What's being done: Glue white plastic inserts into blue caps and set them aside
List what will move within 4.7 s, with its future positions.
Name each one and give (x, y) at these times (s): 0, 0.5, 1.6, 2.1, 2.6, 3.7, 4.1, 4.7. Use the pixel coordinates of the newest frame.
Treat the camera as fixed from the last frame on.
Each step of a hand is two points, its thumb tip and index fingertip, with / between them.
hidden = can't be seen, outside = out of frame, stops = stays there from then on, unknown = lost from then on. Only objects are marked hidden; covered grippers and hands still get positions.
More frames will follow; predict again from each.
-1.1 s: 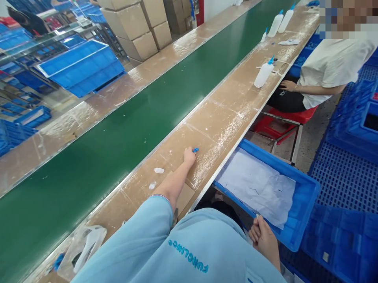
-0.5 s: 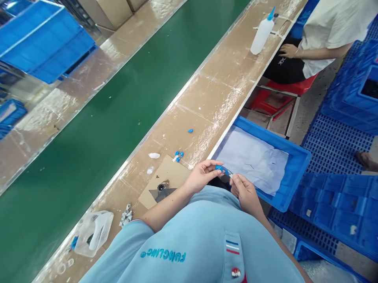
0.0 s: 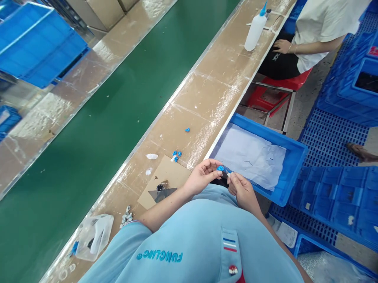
small blue cap: (221, 168) (223, 171) (226, 175) (225, 176) (220, 174) (216, 171) (180, 154) (167, 156)
small thin metal hand tool: (228, 174) (230, 176) (228, 180) (229, 180) (247, 175) (237, 176) (235, 178) (218, 181)
left hand: (225, 173)/(222, 166) (229, 179)/(223, 168) (231, 182)/(224, 173) (230, 182)/(222, 175) (225, 178)/(218, 173) (222, 177)/(215, 171) (182, 156)/(179, 155) (171, 157)/(168, 155)
right hand: (232, 173)/(229, 185) (233, 175)/(230, 186) (230, 176)/(230, 189) (233, 176)/(230, 189) (245, 172)/(241, 184) (240, 172)/(238, 184) (235, 176)/(233, 185) (220, 182)/(217, 188)

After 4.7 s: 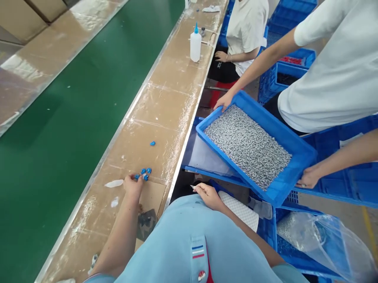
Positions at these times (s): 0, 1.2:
small blue cap: (152, 143) (165, 156)
small thin metal hand tool: (193, 187) (195, 173)
left hand: (141, 176)/(136, 176) (166, 154)/(168, 152)
right hand: (195, 187)/(194, 194) (195, 173)/(196, 180)

